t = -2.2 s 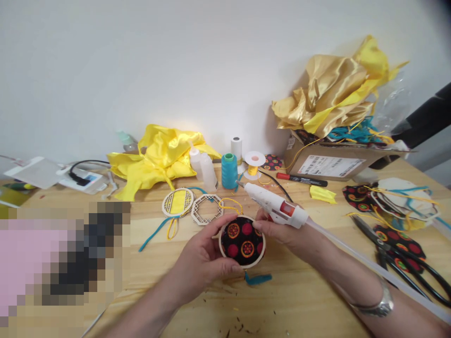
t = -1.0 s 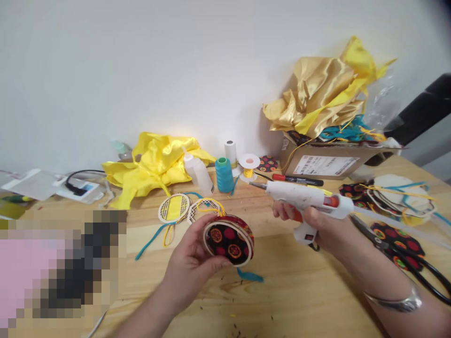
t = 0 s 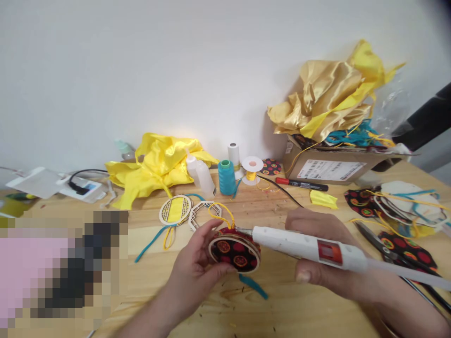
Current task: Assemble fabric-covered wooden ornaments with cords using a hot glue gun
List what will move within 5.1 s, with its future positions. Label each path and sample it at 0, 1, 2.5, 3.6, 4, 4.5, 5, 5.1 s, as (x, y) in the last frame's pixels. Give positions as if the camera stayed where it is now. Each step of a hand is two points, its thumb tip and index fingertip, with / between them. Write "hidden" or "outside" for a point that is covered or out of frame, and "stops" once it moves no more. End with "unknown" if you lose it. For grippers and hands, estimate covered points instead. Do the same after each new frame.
round wooden ornament with black patterned fabric: (235, 251) (239, 260) (241, 262) (239, 257) (238, 254) (235, 251) (237, 255) (238, 256)
white hot glue gun: (309, 249) (308, 261) (310, 257) (308, 198) (300, 220) (303, 204) (305, 245) (304, 244)
left hand: (234, 263)/(221, 224) (236, 276)/(238, 237) (234, 274)/(239, 240) (236, 272)/(235, 234) (236, 270)/(234, 232) (233, 267)/(231, 230) (233, 267)/(235, 234) (233, 268)/(235, 234)
right hand: (296, 280)/(314, 266) (287, 285)/(306, 262) (293, 284)/(316, 265) (289, 206)/(297, 212) (284, 230)/(296, 237) (291, 211)/(291, 216) (292, 273)/(313, 259) (294, 273)/(314, 259)

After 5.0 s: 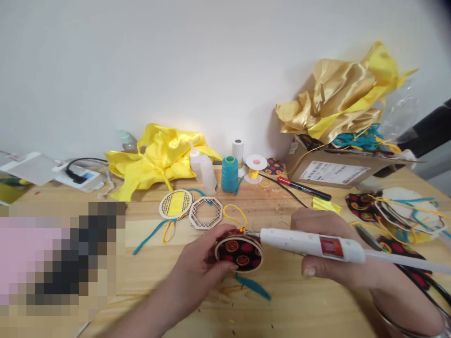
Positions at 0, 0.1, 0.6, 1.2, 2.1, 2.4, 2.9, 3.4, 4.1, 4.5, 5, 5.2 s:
round wooden ornament with black patterned fabric: (238, 252) (239, 253) (240, 255) (240, 255) (240, 256) (240, 254) (238, 252) (238, 249) (231, 237) stops
white hot glue gun: (311, 245) (311, 243) (310, 246) (312, 263) (314, 261) (307, 255) (295, 229) (291, 227) (280, 216) (278, 215) (276, 218) (274, 218)
left hand: (234, 264)/(237, 231) (234, 265)/(237, 231) (234, 267)/(238, 234) (232, 262)/(240, 235) (231, 262)/(240, 236) (232, 264)/(239, 234) (234, 265)/(237, 229) (236, 262)/(236, 227) (233, 250)/(225, 217) stops
right hand: (300, 272)/(317, 259) (301, 272)/(319, 259) (298, 275)/(320, 261) (294, 285)/(311, 266) (294, 280)/(316, 267) (291, 278)/(313, 261) (312, 213)/(289, 247) (312, 204)/(285, 240) (281, 227)/(274, 224) (282, 233)/(277, 225) (288, 256)/(277, 229) (289, 256)/(277, 230)

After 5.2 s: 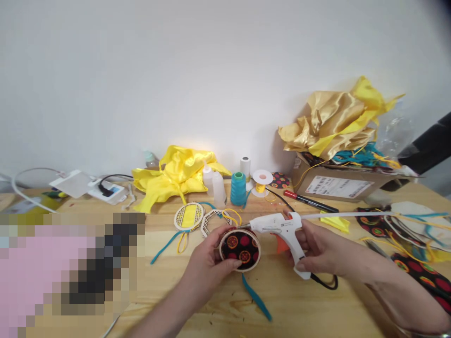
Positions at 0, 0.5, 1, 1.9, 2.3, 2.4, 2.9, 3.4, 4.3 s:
round wooden ornament with black patterned fabric: (240, 249) (241, 249) (241, 249) (248, 259) (248, 259) (247, 258) (240, 246) (238, 246) (244, 258)
white hot glue gun: (283, 230) (286, 230) (288, 228) (301, 234) (305, 243) (307, 243) (305, 216) (293, 226) (307, 233)
left hand: (242, 262)/(235, 229) (243, 260)/(234, 227) (243, 258)/(235, 226) (243, 265)/(245, 240) (243, 265)/(245, 240) (243, 265)/(245, 239) (242, 257)/(232, 227) (239, 256)/(231, 226) (240, 266)/(242, 240)
right hand: (298, 268)/(286, 242) (299, 262)/(285, 237) (299, 254)/(285, 233) (295, 248)/(302, 253) (299, 257)/(303, 256) (301, 257)/(304, 255) (296, 216)/(304, 230) (287, 223)/(294, 233) (257, 253)/(253, 246)

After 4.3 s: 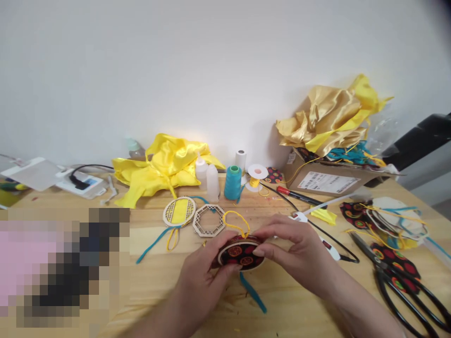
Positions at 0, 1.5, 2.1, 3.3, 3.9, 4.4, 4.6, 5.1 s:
round wooden ornament with black patterned fabric: (240, 254) (247, 256) (237, 243) (239, 246) (233, 284) (234, 289) (236, 282) (240, 277)
left hand: (235, 262)/(238, 235) (243, 273)/(240, 232) (238, 258)/(226, 217) (239, 277)/(233, 220) (226, 312)/(227, 245) (224, 310)/(230, 253) (227, 301)/(231, 249) (234, 293)/(238, 253)
right hand: (255, 249)/(250, 242) (255, 239)/(253, 245) (251, 279)/(243, 220) (252, 270)/(241, 226) (248, 313)/(236, 257) (246, 321)/(234, 268) (248, 307)/(235, 264) (250, 294)/(238, 263)

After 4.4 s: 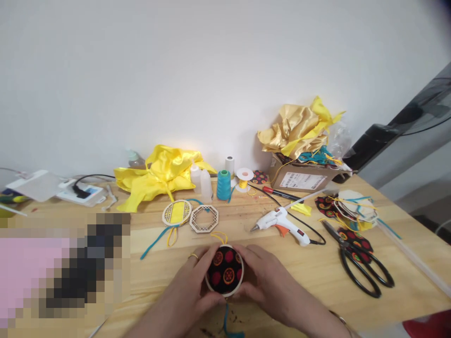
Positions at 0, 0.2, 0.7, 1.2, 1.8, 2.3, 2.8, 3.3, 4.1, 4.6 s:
round wooden ornament with black patterned fabric: (225, 269) (227, 264) (230, 260) stops
left hand: (219, 290)/(222, 244) (220, 282)/(223, 241) (226, 275)/(229, 243) (225, 281)/(227, 244) (225, 284)/(226, 243) (229, 286)/(221, 236) (228, 281)/(221, 238) (224, 281)/(217, 236) (224, 281)/(219, 236) (217, 263)/(213, 232)
right hand: (235, 291)/(225, 251) (236, 281)/(226, 249) (238, 273)/(229, 250) (237, 273)/(229, 254) (237, 275)/(232, 253) (237, 275)/(235, 257) (248, 252)/(244, 242) (245, 260)/(242, 238) (256, 248)/(245, 237) (255, 247)/(246, 239)

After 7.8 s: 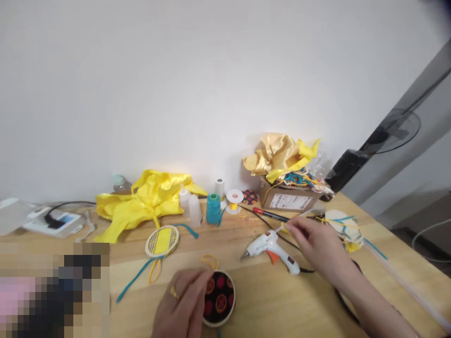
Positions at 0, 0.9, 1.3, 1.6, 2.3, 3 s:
right hand: (289, 225)/(285, 231) (228, 316)/(224, 273) (228, 318)/(221, 279) (228, 317)/(221, 280) (229, 316)/(222, 273) (232, 312)/(230, 271)

